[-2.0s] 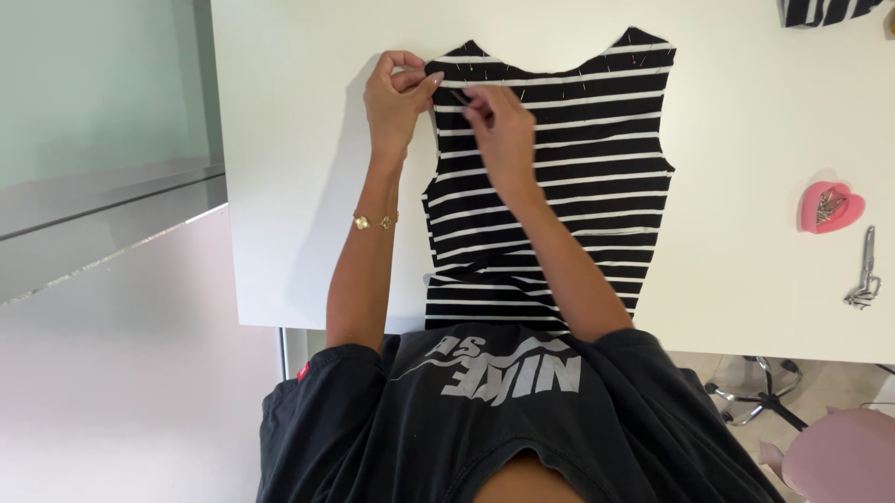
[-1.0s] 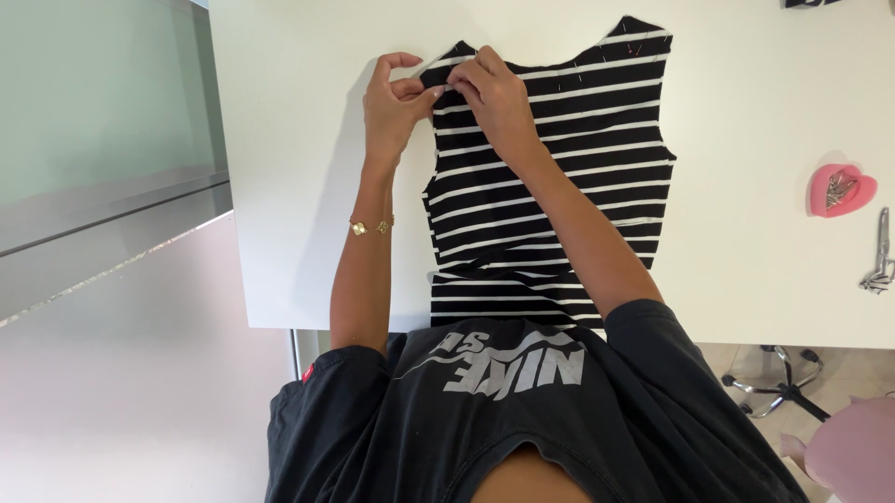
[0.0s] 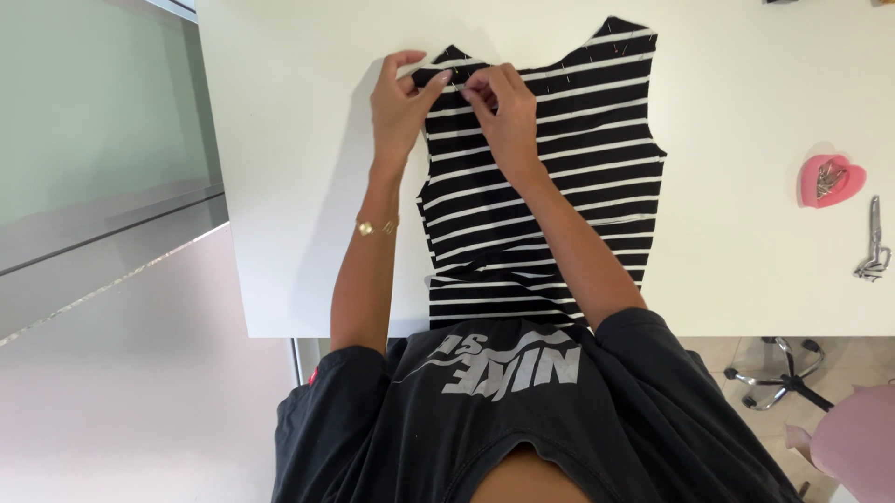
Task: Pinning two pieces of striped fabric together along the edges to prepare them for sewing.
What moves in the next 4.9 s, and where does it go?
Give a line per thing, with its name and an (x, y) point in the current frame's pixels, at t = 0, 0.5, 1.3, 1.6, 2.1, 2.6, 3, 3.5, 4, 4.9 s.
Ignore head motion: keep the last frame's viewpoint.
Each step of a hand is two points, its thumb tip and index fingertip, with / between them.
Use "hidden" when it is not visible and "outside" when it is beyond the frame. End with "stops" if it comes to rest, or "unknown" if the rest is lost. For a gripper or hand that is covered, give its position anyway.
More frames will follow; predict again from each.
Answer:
left hand: (446, 72)/(424, 57) (445, 65)/(422, 57) (440, 108)/(420, 131) (434, 111)/(426, 128) (440, 111)/(422, 131) (441, 113)/(431, 116) (434, 115)/(433, 104) (444, 74)/(448, 69) (462, 53)/(462, 62) (431, 164)/(435, 177)
right hand: (463, 89)/(467, 85) (461, 94)/(471, 105) (464, 104)/(463, 116) (460, 104)/(462, 113) (461, 104)/(463, 113) (454, 110)/(460, 113) (458, 106)/(458, 109) (477, 87)/(482, 86) (457, 78)/(470, 81) (457, 184)/(459, 185)

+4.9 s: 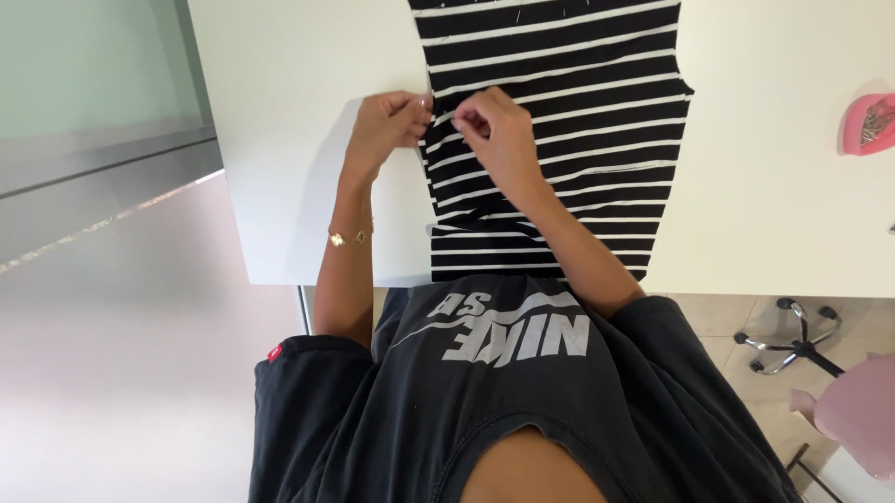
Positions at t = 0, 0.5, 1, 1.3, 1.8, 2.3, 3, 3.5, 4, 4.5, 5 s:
left hand: (428, 98)/(432, 113) (430, 153)/(431, 142) (425, 149)/(430, 151) (421, 144)/(426, 149) (422, 145)/(431, 150) (443, 128)/(437, 141) (435, 131)/(424, 135) (427, 133)/(406, 127) (425, 133)/(417, 137) (432, 136)/(412, 133) (431, 136)/(430, 138)
right hand: (455, 120)/(458, 121) (440, 139)/(446, 141) (435, 154)/(441, 161) (433, 157)/(440, 168) (428, 159)/(435, 165) (431, 160)/(437, 165) (444, 90)/(449, 80) (444, 84)/(431, 57) (444, 85)/(436, 67) (444, 86)/(448, 84) (442, 87)/(452, 88)

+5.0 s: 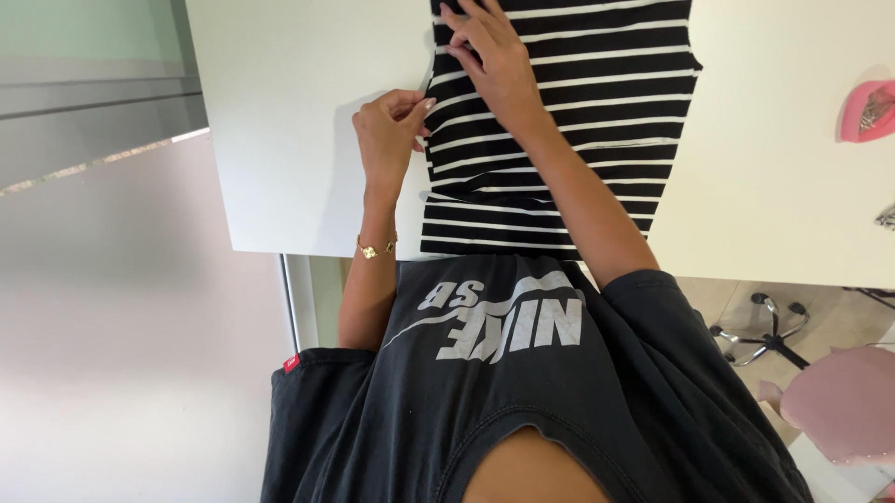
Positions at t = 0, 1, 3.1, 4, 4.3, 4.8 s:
black and white striped fabric pieces: (557, 102) (556, 113) (552, 95) (563, 100) (577, 93) (572, 90)
left hand: (431, 100)/(430, 103) (425, 106)/(426, 105) (450, 66)/(429, 81) (459, 74)/(441, 85) (467, 79)/(458, 76) (460, 72)/(458, 76)
right hand: (446, 47)/(457, 48) (444, 121)/(445, 116) unknown

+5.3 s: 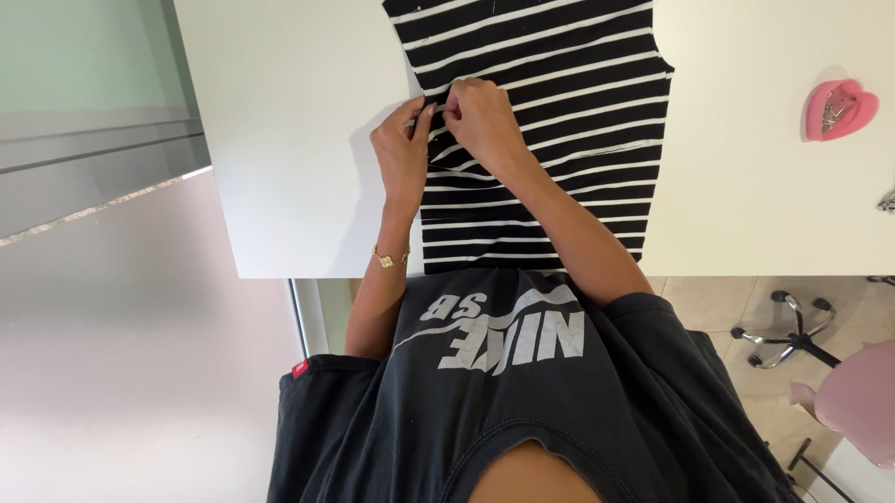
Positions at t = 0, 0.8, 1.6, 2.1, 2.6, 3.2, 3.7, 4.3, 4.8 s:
black and white striped fabric pieces: (537, 112) (538, 112) (540, 114) (539, 114) (535, 112) (530, 103) (538, 109) (558, 124) (601, 140)
left hand: (430, 108)/(430, 103) (432, 106)/(431, 98) (433, 107)/(429, 96) (418, 47)/(449, 13) (431, 52)/outside (436, 132)/(422, 92) (489, 89)/(470, 31) (515, 102)/(493, 42) (600, 216)/(595, 196)
right hand: (452, 110)/(454, 118) (438, 105)/(443, 110) (446, 113)/(446, 114) (444, 222)/(436, 188) (453, 222)/(447, 184) (453, 145)/(460, 85) (505, 119)/(526, 64) (818, 130)/(848, 114) (865, 120)/(871, 126)

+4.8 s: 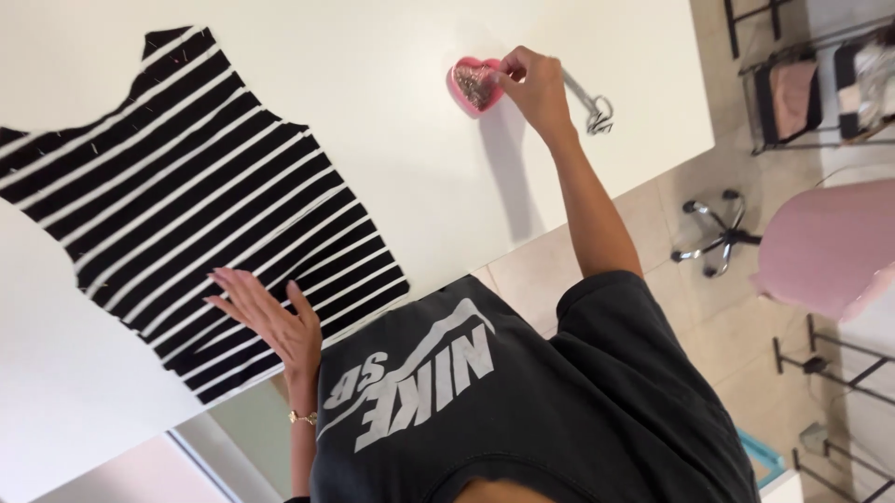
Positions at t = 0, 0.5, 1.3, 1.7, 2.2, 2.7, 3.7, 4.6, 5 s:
black and white striped fabric pieces: (203, 224) (201, 226) (217, 217) (196, 226) (173, 230) (185, 229) (153, 235) (166, 220) (187, 251)
left hand: (284, 279)/(238, 272) (308, 277)/(266, 263) (97, 245)/(58, 269) (59, 231)/(47, 263) (38, 235)/(47, 253) (44, 235)/(46, 244) outside (80, 245)/(11, 225) (128, 293)/(59, 280)
right hand: (492, 75)/(499, 78) (489, 80)/(489, 76) (393, 130)/(372, 121) (62, 239)/(48, 242) (60, 221)/(47, 228) (60, 223)/(52, 226) (158, 268)/(124, 227) (176, 163)/(163, 110) (201, 195)/(195, 142)

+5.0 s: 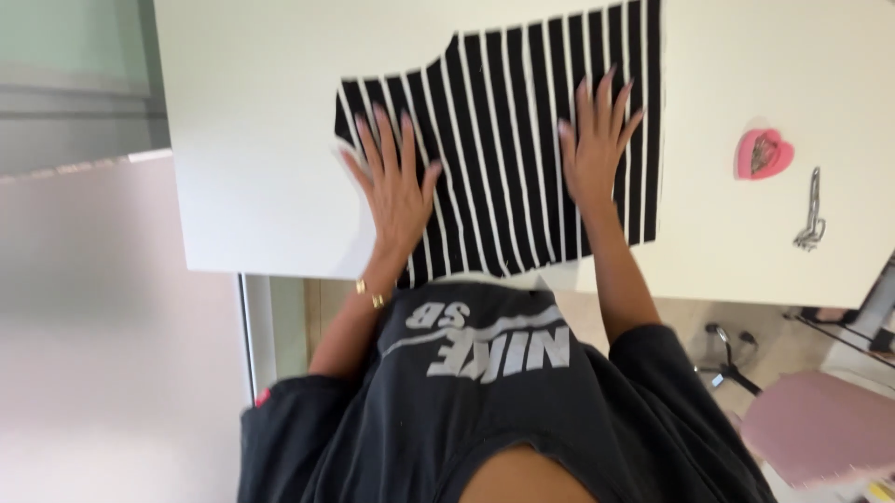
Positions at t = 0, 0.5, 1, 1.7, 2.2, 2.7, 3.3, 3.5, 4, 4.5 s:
black and white striped fabric pieces: (503, 151) (494, 148) (489, 142) (495, 142) (500, 149) (503, 143) (503, 146) (505, 148) (531, 156) (537, 156)
left hand: (441, 155)/(405, 112) (419, 128)/(375, 88) (419, 127)/(371, 88) (425, 110)/(387, 75) (458, 59)/(445, 49) (452, 46)/(448, 41) (458, 44)/(460, 38) (466, 54)/(459, 43) (469, 49)/(468, 42) (473, 52)/(470, 45)
right hand: (560, 116)/(587, 72) (455, 59)/(460, 42) (456, 72)/(469, 65) (462, 38)/(466, 22) (470, 35)/(472, 35) (469, 51)/(473, 44) (460, 39)/(469, 38) (470, 37)/(482, 29) (742, 162)/(769, 166) (730, 167)/(740, 165)

